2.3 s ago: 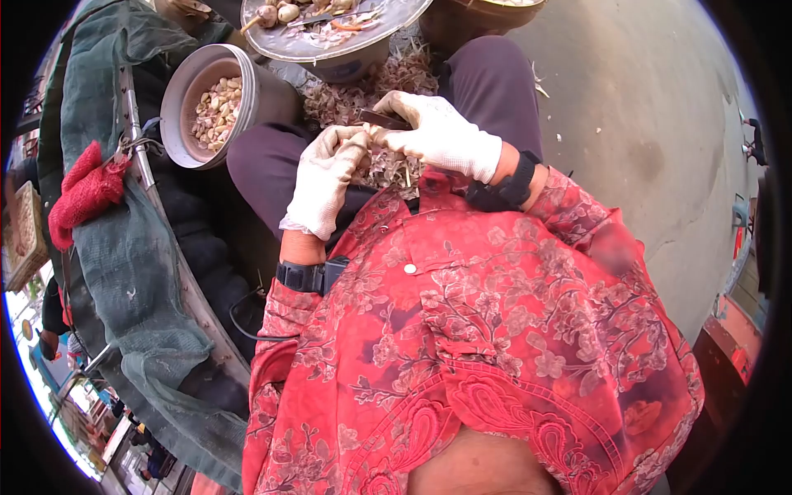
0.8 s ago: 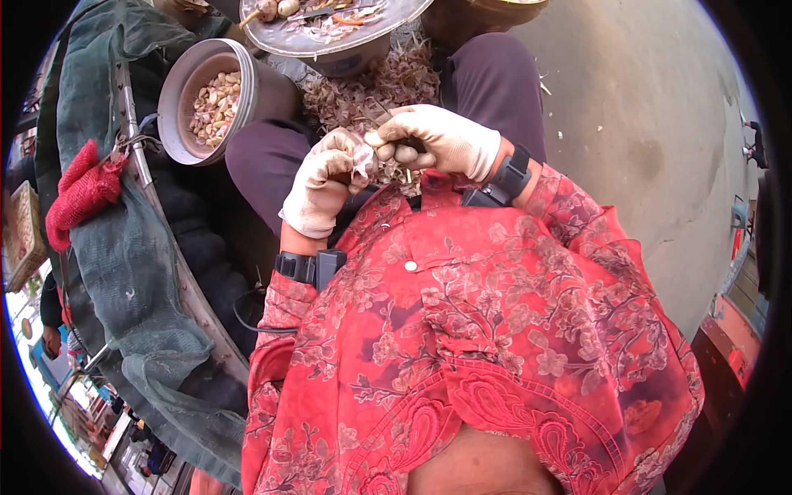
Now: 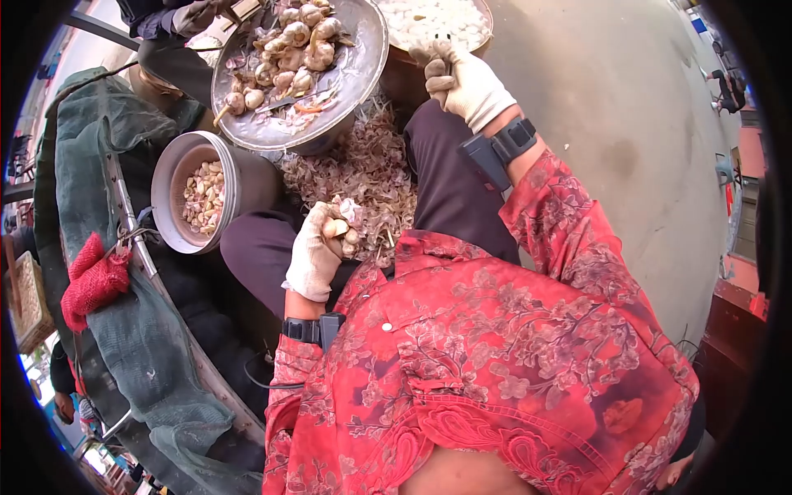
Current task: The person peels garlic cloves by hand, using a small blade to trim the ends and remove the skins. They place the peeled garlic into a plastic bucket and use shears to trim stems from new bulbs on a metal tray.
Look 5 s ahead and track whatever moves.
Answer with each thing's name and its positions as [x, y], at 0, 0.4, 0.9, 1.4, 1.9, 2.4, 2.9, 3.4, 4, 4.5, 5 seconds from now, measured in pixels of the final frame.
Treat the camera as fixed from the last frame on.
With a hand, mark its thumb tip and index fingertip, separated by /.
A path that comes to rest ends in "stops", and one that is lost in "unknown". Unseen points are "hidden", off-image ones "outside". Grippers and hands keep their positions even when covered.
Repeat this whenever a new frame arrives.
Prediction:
small dark blade: [444, 59] [344, 189] [339, 213] [346, 213] [356, 236] [356, 237] [353, 227] [368, 240] [354, 221] [356, 213] [355, 214]
handful of garlic cloves: [339, 229] [333, 225] [334, 234] [331, 242] [337, 247] [342, 241] [341, 244] [334, 245] [345, 247] stops
peeled garlic clove: hidden hidden hidden hidden hidden hidden hidden [327, 230] [348, 230] stops
left hand: [315, 204]/[333, 220] [313, 199]/[347, 202] [309, 217]/[345, 219] [320, 239]/[331, 239] [332, 245]/[337, 244] [329, 237]/[338, 239] [326, 224]/[350, 218] [312, 216]/[337, 232] [335, 222]/[350, 234] [341, 228]/[356, 229] [342, 231]/[354, 233]
right hand: [437, 41]/[424, 48] [335, 212]/[331, 202] [342, 238]/[339, 230] [354, 226]/[359, 219] [366, 244]/[373, 250] [364, 241]/[371, 250] [364, 230]/[363, 234] [382, 245]/[382, 246] [353, 244]/[352, 225] [358, 237]/[355, 213] [355, 237]/[351, 227]

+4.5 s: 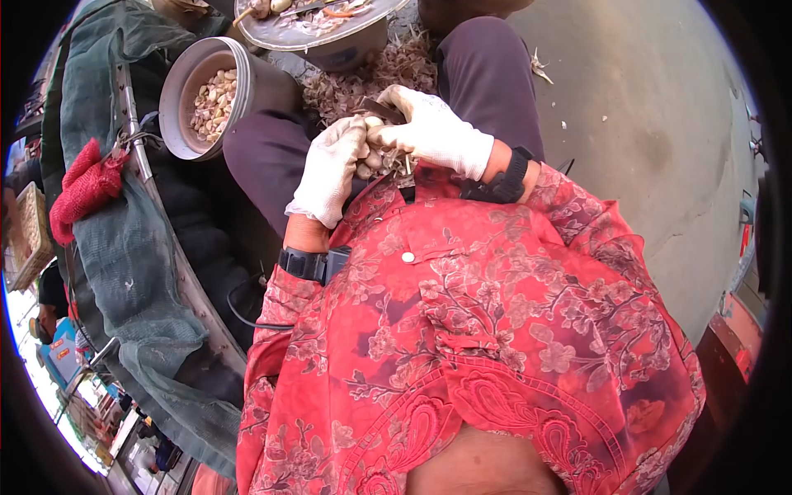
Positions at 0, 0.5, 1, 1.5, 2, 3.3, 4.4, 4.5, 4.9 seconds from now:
small dark blade: [380, 110] [379, 110] [389, 101] [379, 107] [384, 108] [402, 133] [437, 44] [424, 71] [392, 97]
handful of garlic cloves: [365, 144] [361, 147] [359, 146] [355, 142] [353, 144] [358, 150] [349, 117] stops
left hand: [360, 124]/[377, 129] [361, 127]/[375, 132] [355, 120]/[372, 132] [347, 117]/[360, 131] [343, 120]/[353, 132] [350, 127]/[367, 135] [337, 95]/[363, 96] [326, 92]/[359, 96] [323, 102]/[353, 97]
right hand: [379, 135]/[379, 112] [375, 135]/[372, 126] [376, 120]/[379, 117] [371, 131]/[373, 129] [374, 133]/[374, 130] [378, 120]/[376, 130] [424, 6]/[404, 31] [402, 45]/[393, 65] [378, 113]/[386, 121]

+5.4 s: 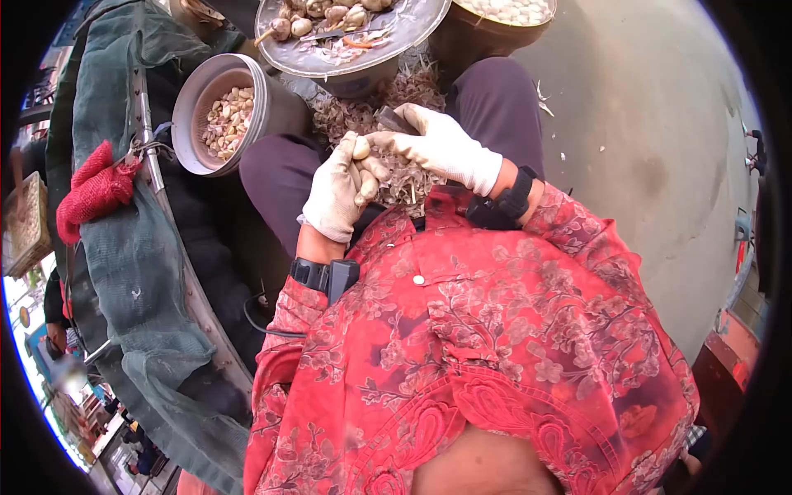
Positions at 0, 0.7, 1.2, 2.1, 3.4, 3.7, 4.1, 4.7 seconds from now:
small dark blade: [396, 121] [510, 12] [403, 11] [368, 29] [401, 12] stops
orange-handled shears: [346, 38] [346, 38] [346, 38] [346, 38] outside [416, 9] [422, 43] [390, 118]
garlic bulb with long stem: hidden [357, 14] [357, 14] [357, 14] [349, 15] [372, 40] [289, 19] [321, 108]
left hand: [345, 136]/[369, 150] [355, 108]/[378, 113] [300, 59]/[311, 60] [338, 42]/[332, 34] [367, 35]/[361, 15] [379, 50]/[374, 31] [296, 13]/[281, 1] [303, 88]/[334, 95]
right hand: [386, 140]/[389, 133] outside [405, 7]/[411, 7] [382, 16]/[383, 16] outside outside/[400, 6] [411, 32]/[407, 41] [376, 105]/[372, 112]

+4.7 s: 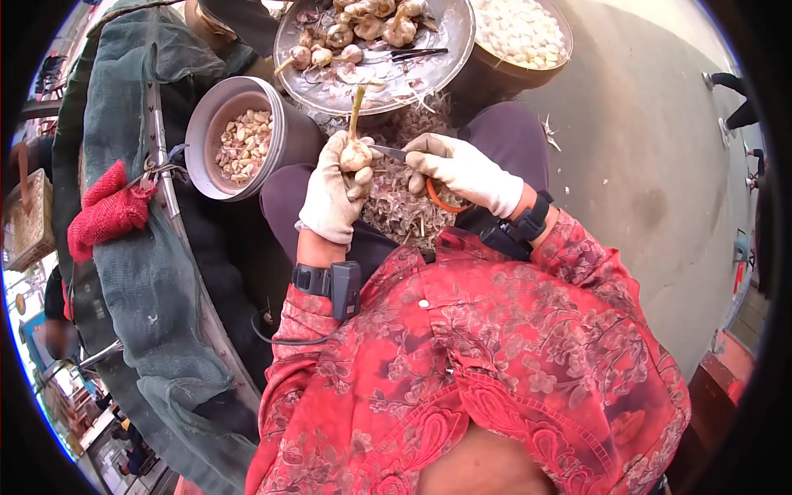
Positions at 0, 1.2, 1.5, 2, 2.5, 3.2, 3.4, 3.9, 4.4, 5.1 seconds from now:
orange-handled shears: [418, 166] [396, 199] hidden hidden hidden hidden hidden hidden hidden hidden
garlic bulb with long stem: [355, 153] [390, 192] [393, 188] [397, 212] [393, 203] [377, 197] [383, 205] [395, 210] [398, 217] [391, 207]
left hand: [338, 132]/[367, 141] [372, 184]/[383, 181] [375, 178]/[386, 176] [378, 185]/[402, 197] [373, 179]/[396, 184] [359, 175]/[392, 182] [367, 180]/[401, 190] [377, 180]/[398, 193] [393, 185]/[406, 197] [380, 180]/[403, 192]
right hand: [411, 157]/[404, 161] [403, 207]/[400, 210] [401, 206]/[401, 201] [400, 218]/[392, 215] [400, 228]/[405, 218] [412, 223]/[416, 216] [413, 208]/[416, 210] [412, 211]/[411, 203] [403, 222]/[398, 224] [402, 253]/[401, 238]

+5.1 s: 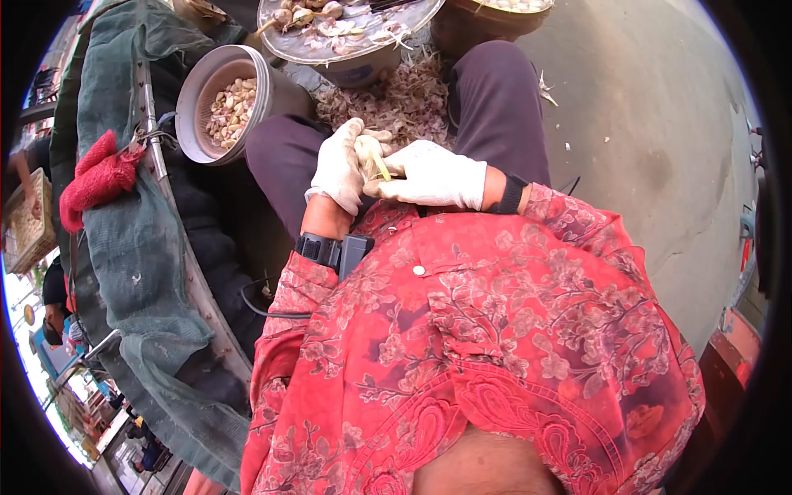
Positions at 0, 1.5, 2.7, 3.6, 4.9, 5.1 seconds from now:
garlic bulb with long stem: [368, 148] [362, 153] [376, 161] [362, 149] [350, 154] [350, 154]
left hand: [354, 119]/[380, 133] [343, 119]/[360, 132] [367, 134]/[386, 144] [348, 126]/[367, 123] [334, 122]/[352, 133] [336, 121]/[352, 134]
right hand: [372, 186]/[376, 176] [391, 151]/[393, 151] [376, 176]/[384, 177] [361, 150]/[373, 119] [369, 153]/[366, 149] [369, 151]/[378, 156]

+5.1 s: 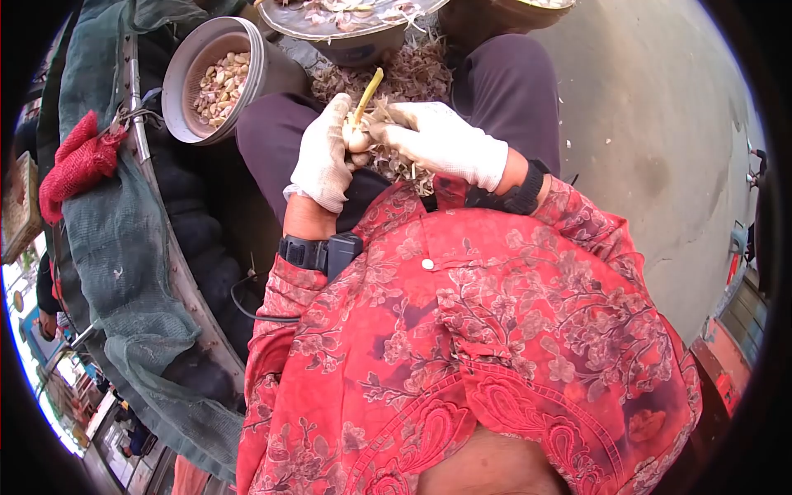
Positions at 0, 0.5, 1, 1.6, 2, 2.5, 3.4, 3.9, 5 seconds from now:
orange-handled shears: hidden hidden hidden hidden hidden hidden [464, 182] hidden [401, 117]
garlic bulb with long stem: [356, 136] [364, 139] [373, 145] [355, 132] [361, 140] [372, 142] [381, 128] [388, 133] [360, 127]
left hand: [341, 96]/[360, 112] [361, 117]/[374, 105] [364, 109]/[377, 125] [342, 101]/[367, 105] [343, 104]/[361, 112] [359, 99]/[378, 110] [365, 94]/[399, 109] [372, 102]/[402, 120] [340, 97]/[382, 108]
right hand: [381, 133]/[389, 139] [375, 139]/[373, 147] [371, 149]/[383, 166] [388, 151]/[400, 161] [380, 139]/[391, 143] [381, 139]/[387, 151] [391, 124]/[388, 144] [384, 133]/[395, 144] [402, 128]/[409, 138]

